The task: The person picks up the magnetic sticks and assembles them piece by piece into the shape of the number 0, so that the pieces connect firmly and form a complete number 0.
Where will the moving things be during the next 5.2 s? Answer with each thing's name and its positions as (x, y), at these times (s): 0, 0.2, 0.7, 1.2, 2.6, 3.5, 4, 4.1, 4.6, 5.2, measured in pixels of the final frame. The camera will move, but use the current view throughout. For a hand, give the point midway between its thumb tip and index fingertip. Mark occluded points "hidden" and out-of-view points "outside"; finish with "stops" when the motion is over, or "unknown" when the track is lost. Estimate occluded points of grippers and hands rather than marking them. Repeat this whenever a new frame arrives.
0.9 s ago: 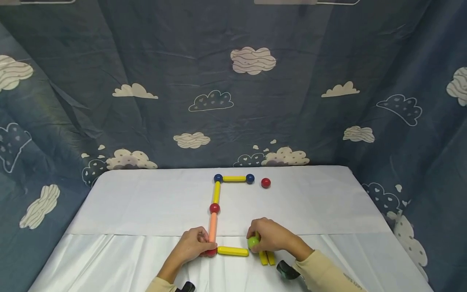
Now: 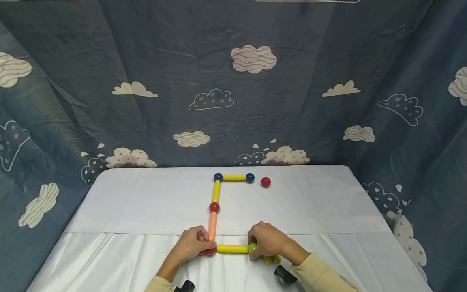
yellow magnetic stick: (263, 250) (263, 250) (263, 250) (264, 246) (253, 227) stops
red magnetic ball: (266, 182) (266, 182) (266, 182) (266, 182) (266, 182) (266, 183) (264, 184) (263, 185) (259, 195) (253, 201)
right hand: (256, 251) (255, 250) (258, 239) (262, 231) (255, 213) (272, 181) (268, 181) (267, 182) (260, 193) (255, 200)

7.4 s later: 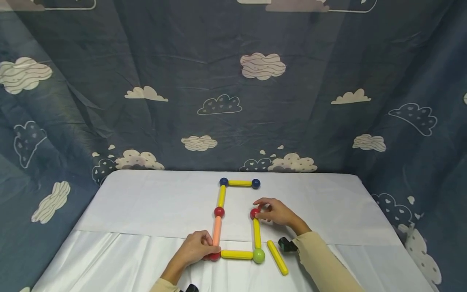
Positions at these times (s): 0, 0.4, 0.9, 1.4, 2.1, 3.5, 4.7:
yellow magnetic stick: (277, 257) (277, 257) (279, 243) (260, 197) (255, 197) stops
right hand: (261, 210) (275, 240) (280, 237) (268, 194) (261, 194) stops

